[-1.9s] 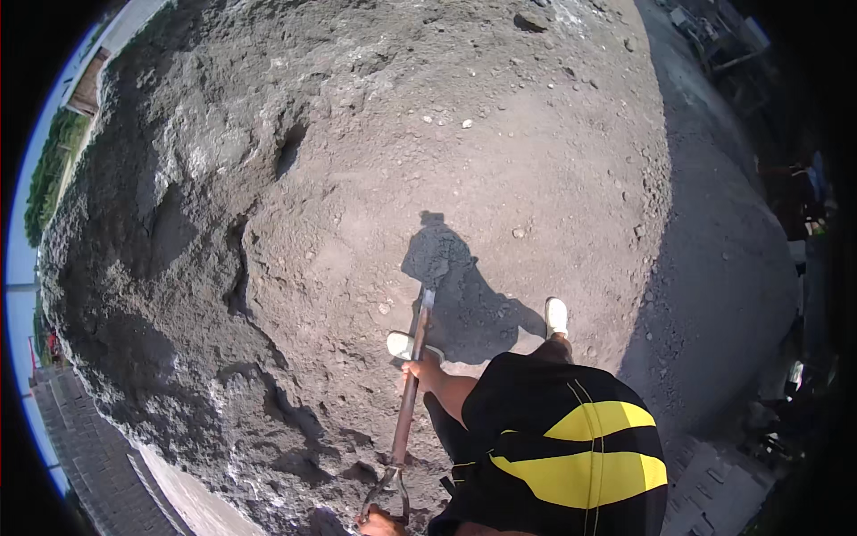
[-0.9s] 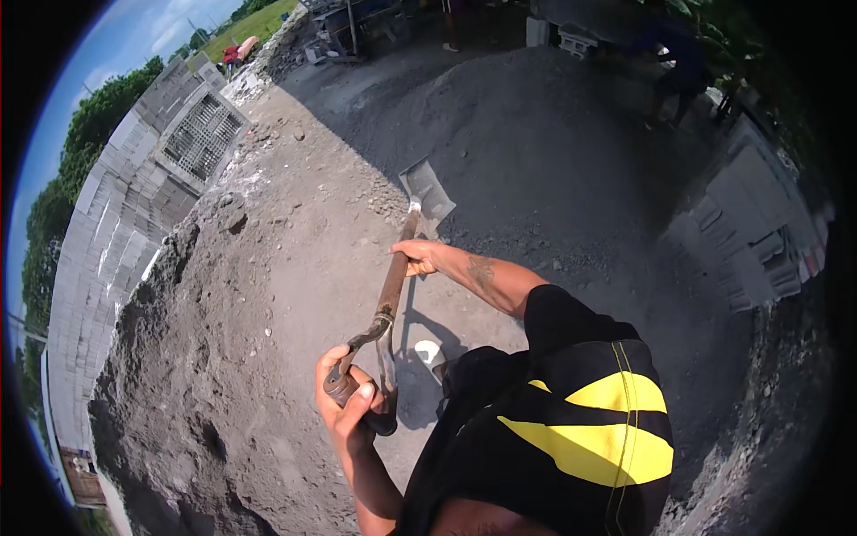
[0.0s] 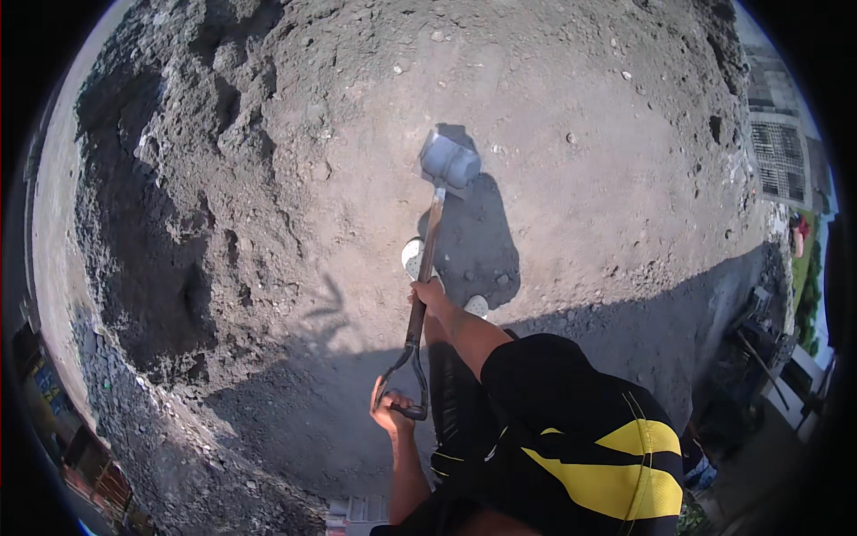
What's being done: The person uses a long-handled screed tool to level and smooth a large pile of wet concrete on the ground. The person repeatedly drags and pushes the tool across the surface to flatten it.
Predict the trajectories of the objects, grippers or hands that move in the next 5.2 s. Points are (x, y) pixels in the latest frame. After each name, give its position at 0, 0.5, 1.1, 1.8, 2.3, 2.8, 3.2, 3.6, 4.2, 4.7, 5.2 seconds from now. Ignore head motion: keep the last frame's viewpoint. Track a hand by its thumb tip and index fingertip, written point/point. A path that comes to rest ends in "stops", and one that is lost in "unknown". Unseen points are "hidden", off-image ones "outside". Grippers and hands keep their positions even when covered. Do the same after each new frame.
D-handle shovel: (424, 272) (464, 180) (489, 105) (485, 98) (531, 113) (630, 270) (709, 463) (667, 379) (556, 209) (454, 12) outside
left hand: (391, 396)/(381, 378) (452, 274)/(451, 265) (468, 185)/(466, 187) (436, 176)/(430, 179) (408, 198)/(400, 202) (523, 210)/(524, 199) (727, 474)/(739, 461) (703, 437)/(713, 429) (609, 408)/(584, 363) (426, 38)/(415, 37) outside
right hand: (412, 280)/(417, 283) (466, 235)/(465, 250) (472, 157)/(479, 168) (474, 97)/(475, 100) (508, 109)/(509, 114) (623, 249)/(621, 253) (705, 447)/(702, 442) (642, 340)/(639, 339) (493, 166)/(496, 171) (440, 45)/(443, 56) (449, 12)/(447, 28)

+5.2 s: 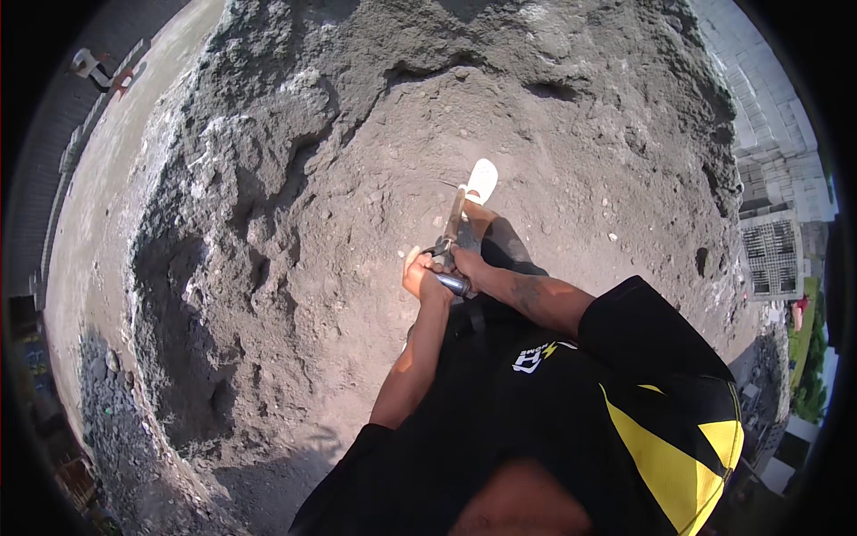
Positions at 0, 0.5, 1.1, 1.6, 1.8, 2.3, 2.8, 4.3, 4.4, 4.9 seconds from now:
D-handle shovel: (453, 225) (438, 243) (442, 256) (436, 307) (423, 339) (469, 407) outside (384, 283) (388, 265) (395, 194)
left hand: (425, 261)/(417, 252) (400, 307)/(403, 308) (386, 350)/(385, 353) (366, 426)/(365, 432) (330, 458)/(328, 462) (328, 432)/(321, 437) outside (377, 320)/(368, 309) (382, 299)/(373, 289) (345, 235)/(343, 230)
right hand: (450, 252)/(446, 270) (451, 238)/(456, 252) (435, 244)/(439, 246) (432, 287)/(434, 287) (414, 326)/(413, 327) (471, 395)/(470, 399) outside (398, 306)/(399, 315) (406, 298)/(404, 304) (376, 237)/(382, 242)

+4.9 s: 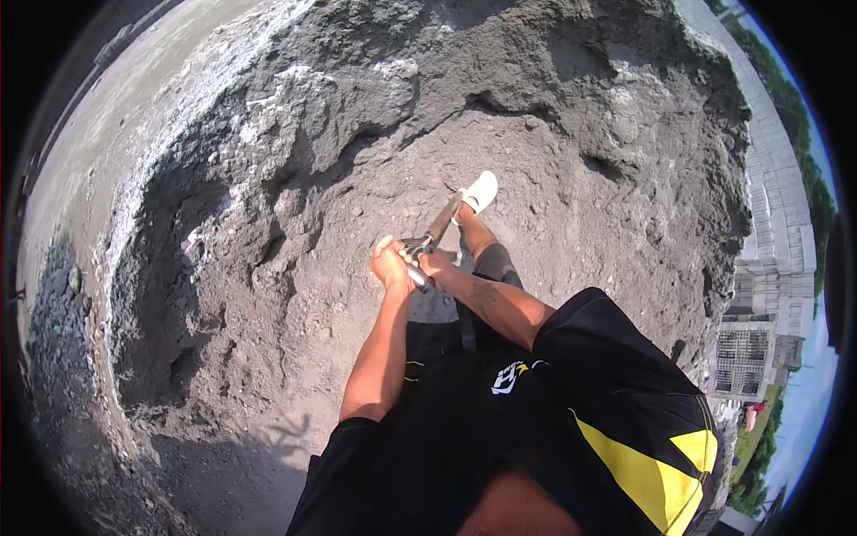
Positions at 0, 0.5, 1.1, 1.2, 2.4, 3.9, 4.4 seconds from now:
D-handle shovel: (438, 228) (394, 264) (418, 273) (424, 287) (494, 502) (431, 434) (447, 365)
left hand: (383, 258)/(381, 252) (347, 335)/(347, 336) (355, 369)/(351, 372) (348, 392)/(343, 394) (409, 479)/(407, 476) (398, 515)/(387, 502) (423, 440)/(431, 442)
right hand: (403, 265)/(407, 272) (412, 250)/(419, 262) (417, 261)/(420, 264) (422, 274)/(423, 275) (500, 483)/(498, 484) (424, 410)/(424, 416) (443, 411)/(446, 420)

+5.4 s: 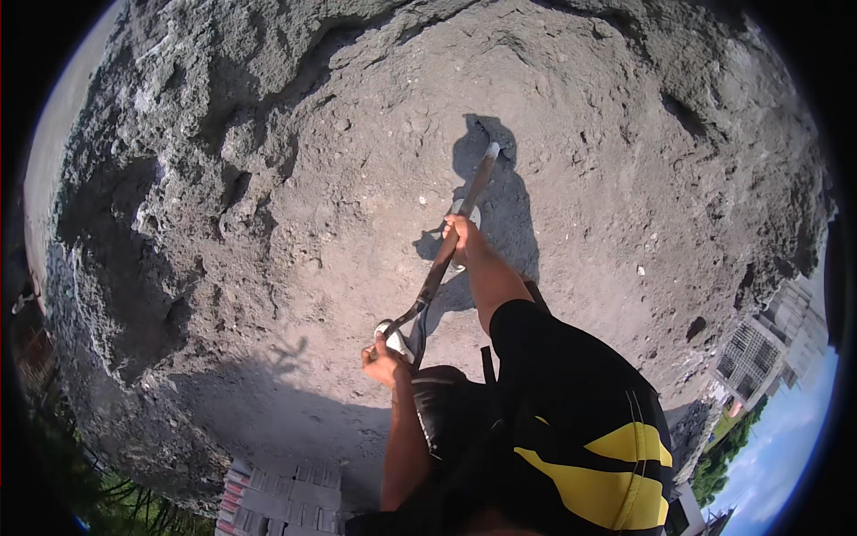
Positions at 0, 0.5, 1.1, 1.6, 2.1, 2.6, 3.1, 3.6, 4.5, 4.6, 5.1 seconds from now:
D-handle shovel: (453, 237) (431, 333) (419, 418) (508, 526) outside (436, 484) (427, 353) (457, 323) (479, 260) (475, 273) (466, 346)
left hand: (365, 350)/(371, 363) (337, 415)/(340, 428) (292, 463)/(292, 470) (510, 517)/(506, 514) outside outside (397, 421)/(392, 415) (426, 403)/(422, 394) (427, 360)/(421, 368) (420, 377)/(414, 384) (363, 425)/(355, 431)
right hand: (423, 227)/(425, 231) (433, 293)/(435, 300) (407, 393)/(407, 396) (517, 514)/(513, 513) (487, 513)/(486, 509) (428, 443)/(427, 440) (414, 362)/(415, 362) (433, 382)/(438, 388) (471, 243)/(471, 245) (464, 255)/(466, 257) (461, 318)/(462, 320)

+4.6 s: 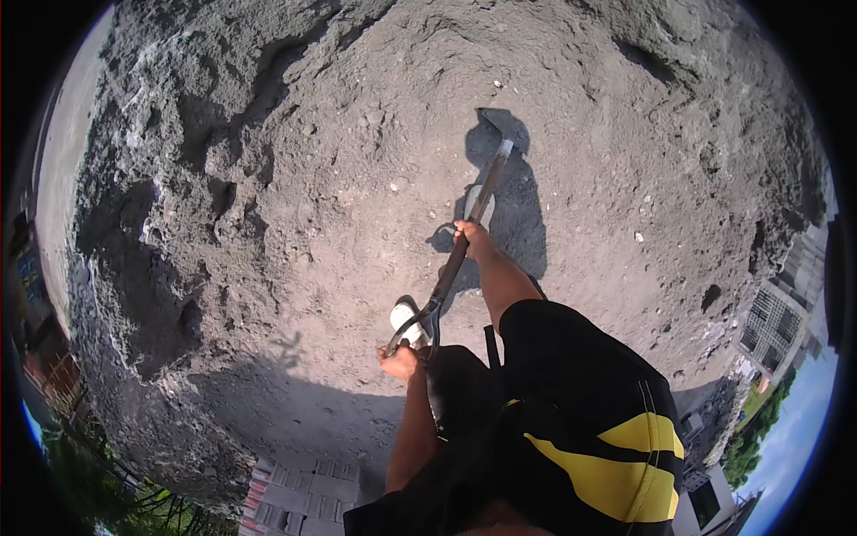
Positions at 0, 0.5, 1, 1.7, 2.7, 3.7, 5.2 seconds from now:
D-handle shovel: (465, 237) (444, 309) (448, 385) outside (361, 371) (356, 273) (411, 418)
left hand: (401, 338)/(394, 345) (340, 380)/(332, 385) (326, 392)/(319, 394) outside (353, 436)/(350, 430) (345, 347)/(351, 352) (296, 426)/(291, 429)
right hand: (458, 221)/(460, 223) (443, 280)/(445, 283) (453, 362)/(452, 362) outside (359, 364)/(366, 362) (359, 300)/(373, 307) (418, 387)/(415, 388)

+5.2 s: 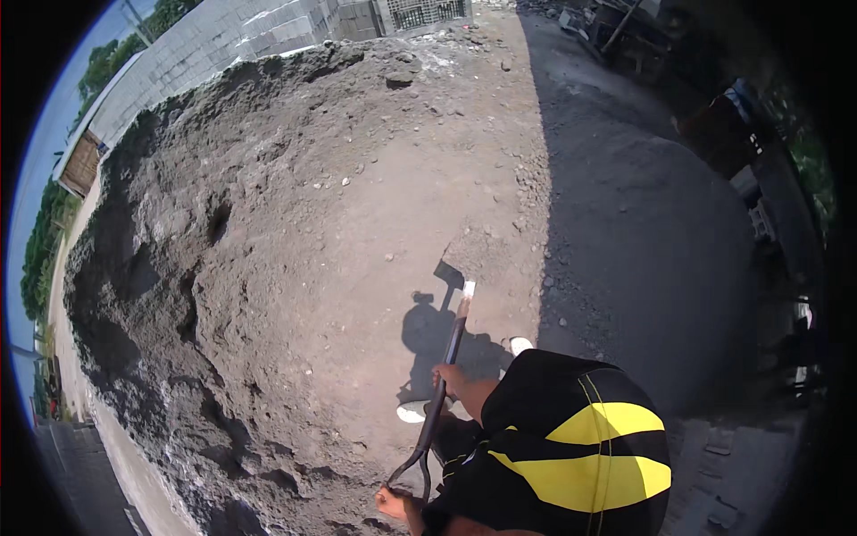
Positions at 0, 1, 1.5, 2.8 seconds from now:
D-handle shovel: (445, 375) (526, 331) (373, 414) (280, 399)
left hand: (382, 488)/(389, 496) (534, 370)/(513, 338) (439, 464)/(432, 463) (304, 455)/(307, 450)
right hand: (432, 366)/(432, 369) (507, 312)/(507, 313) (380, 411)/(386, 411) (281, 391)/(290, 389)

